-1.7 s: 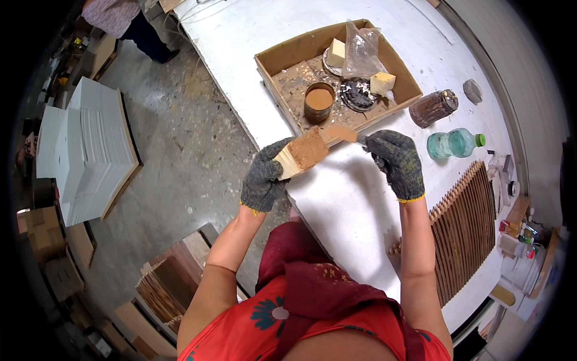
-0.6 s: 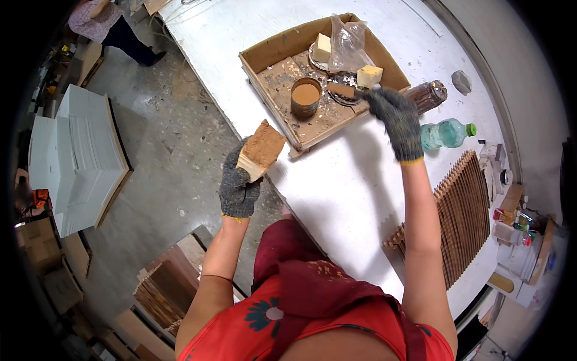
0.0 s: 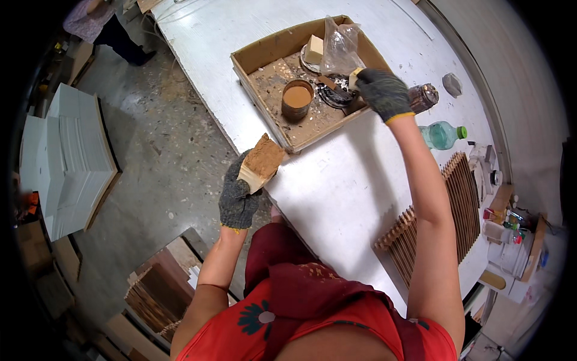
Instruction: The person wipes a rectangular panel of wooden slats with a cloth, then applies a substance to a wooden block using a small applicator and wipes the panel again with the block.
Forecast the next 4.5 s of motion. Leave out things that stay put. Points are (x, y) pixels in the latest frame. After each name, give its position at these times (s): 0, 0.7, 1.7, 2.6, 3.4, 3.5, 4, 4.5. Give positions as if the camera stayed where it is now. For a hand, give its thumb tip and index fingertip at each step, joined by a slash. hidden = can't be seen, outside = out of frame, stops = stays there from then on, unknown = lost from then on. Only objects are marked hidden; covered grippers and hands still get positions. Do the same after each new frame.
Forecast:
yellow sponge block with brown paste: (261, 162) (252, 168) (259, 186) (418, 284) (414, 275) (412, 278) (438, 291) (462, 268)
brown-stained jar: (422, 97) (429, 80) (321, 107) stops
left hand: (242, 179)/(252, 151) (235, 188)/(240, 157) (245, 193)/(270, 173) (409, 297)/(424, 270) (407, 283)/(409, 273) (403, 284)/(404, 278) (376, 268)/(380, 250) (410, 252)/(426, 239)
right hand: (360, 81)/(363, 79) (447, 80)/(459, 48) (327, 216)/(345, 184) (409, 297)/(415, 284) (397, 298)/(414, 282) (394, 293)/(412, 281) (435, 297)/(441, 292) (464, 277)/(465, 264)

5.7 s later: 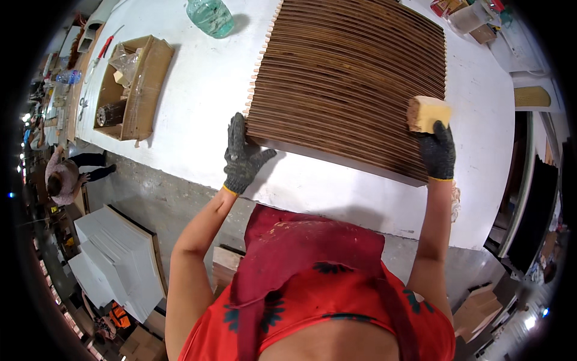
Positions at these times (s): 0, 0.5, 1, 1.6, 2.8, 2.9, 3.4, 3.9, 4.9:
yellow sponge block with brown paste: (429, 115) (341, 149) (320, 154) (411, 68) (315, 101) (360, 68) (258, 144) (314, 72) (309, 11)
left hand: (275, 150)/(242, 118) (278, 141)/(249, 110) (277, 141)/(250, 111) (277, 142)/(247, 112) (268, 143)/(234, 111) (269, 143)/(236, 110) (262, 142)/(231, 108) stops
right hand: (436, 122)/(430, 108) (342, 161)/(342, 141) (326, 165)/(318, 141) (407, 75)/(416, 58) (323, 113)/(316, 92) (363, 81)/(361, 60) (275, 136)/(261, 121) (320, 87)/(314, 64) (304, 24)/(306, 12)

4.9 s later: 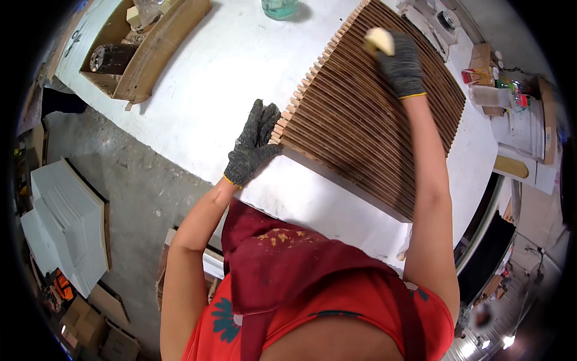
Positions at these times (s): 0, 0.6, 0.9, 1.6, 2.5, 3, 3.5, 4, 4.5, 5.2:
yellow sponge block with brown paste: (379, 42) (372, 25) (320, 74) (319, 63) (459, 110) (418, 100) (353, 134) (362, 155) (428, 153) (364, 177)
left hand: (280, 150)/(258, 103) (279, 152)/(257, 105) (279, 154)/(257, 107) (275, 154)/(254, 108) (270, 149)/(256, 105) (270, 151)/(248, 107) (268, 147)/(248, 106) (268, 145)/(246, 103) (266, 143)/(249, 102) (264, 142)/(248, 100)
right hand: (368, 51)/(374, 39) (362, 32)/(371, 25) (326, 72)/(328, 51) (328, 70)/(332, 52) (449, 104)/(457, 105) (412, 109)/(423, 99) (369, 138)/(379, 119) (372, 159)/(383, 142) (423, 162)/(434, 155) (377, 178)/(386, 164)

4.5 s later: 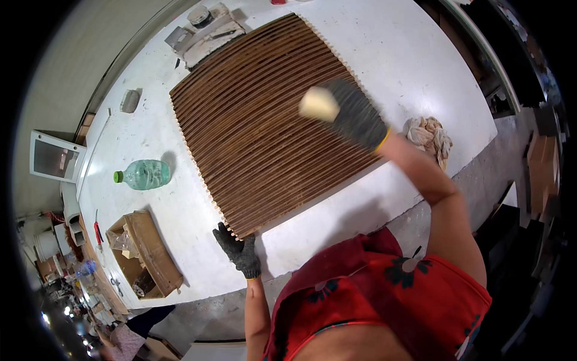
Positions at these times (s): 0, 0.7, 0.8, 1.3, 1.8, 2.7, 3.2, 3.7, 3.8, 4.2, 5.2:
yellow sponge block with brown paste: (318, 105) (298, 196) (314, 165) (277, 222) (327, 152) (272, 209) (327, 177) (396, 146) (414, 133) (251, 230) (236, 243)
right hand: (326, 114)/(323, 97) (310, 182)/(300, 166) (322, 166)/(313, 151) (287, 213)/(280, 201) (329, 164)/(326, 144) (279, 208)/(275, 199) (331, 179)/(334, 159) (391, 155)/(392, 140) (416, 139)/(420, 122) (261, 236)/(250, 219) (247, 239)/(230, 231)

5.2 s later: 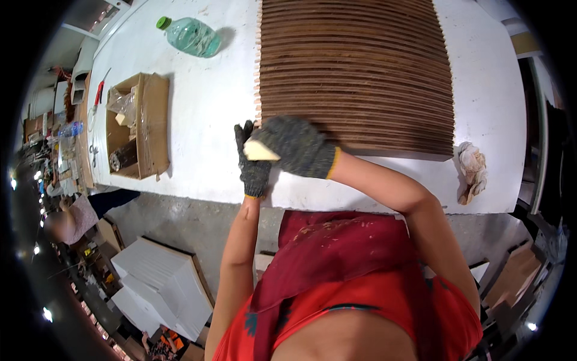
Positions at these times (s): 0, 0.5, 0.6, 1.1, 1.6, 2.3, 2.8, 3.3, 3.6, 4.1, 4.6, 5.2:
yellow sponge block with brown paste: (260, 151) (404, 22) (316, 51) outside outside outside outside (254, 35) outside outside outside outside
left hand: (279, 152)/(239, 126) (284, 155)/(245, 130) (284, 156)/(246, 130) (289, 159)/(249, 132) (290, 160)/(250, 134) (289, 161)/(252, 135) (289, 161)/(253, 134) (290, 162)/(253, 135) (290, 160)/(253, 134) (288, 162)/(252, 136) (284, 162)/(248, 139) (284, 165)/(247, 141)
right hand: (274, 153)/(261, 134) (387, 30)/(392, 22) (324, 61)/(321, 40) outside outside outside outside (254, 36)/(244, 18) outside outside outside outside

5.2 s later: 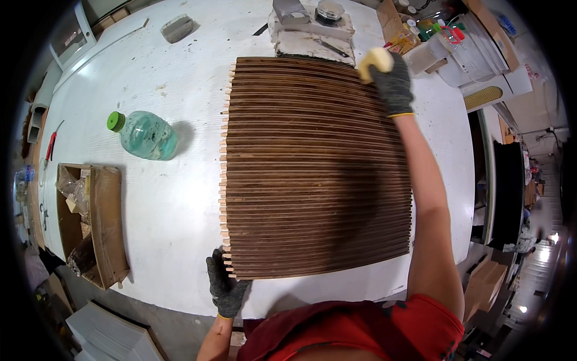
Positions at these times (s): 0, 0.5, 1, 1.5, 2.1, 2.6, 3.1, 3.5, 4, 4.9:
yellow sponge block with brown paste: (375, 63) (284, 52) (402, 70) (294, 78) (349, 105) (420, 100) (411, 98) (271, 110) (373, 95) (281, 109)
left hand: (250, 280)/(210, 258) (251, 282)/(208, 258) (251, 280)/(209, 257) (249, 279)/(207, 258) (246, 279)/(205, 257) (189, 180)/(184, 155) (233, 89)/(227, 73) (247, 97)/(250, 75) (242, 99)/(243, 77) (245, 100)/(255, 83)
right hand: (368, 65)/(382, 54) (280, 58)/(291, 43) (397, 76)/(406, 66) (294, 87)/(298, 77) (354, 109)/(373, 90) (427, 100)/(420, 99) (413, 94)/(407, 92) (282, 116)/(288, 97) (368, 104)/(381, 92) (286, 109)/(290, 110)

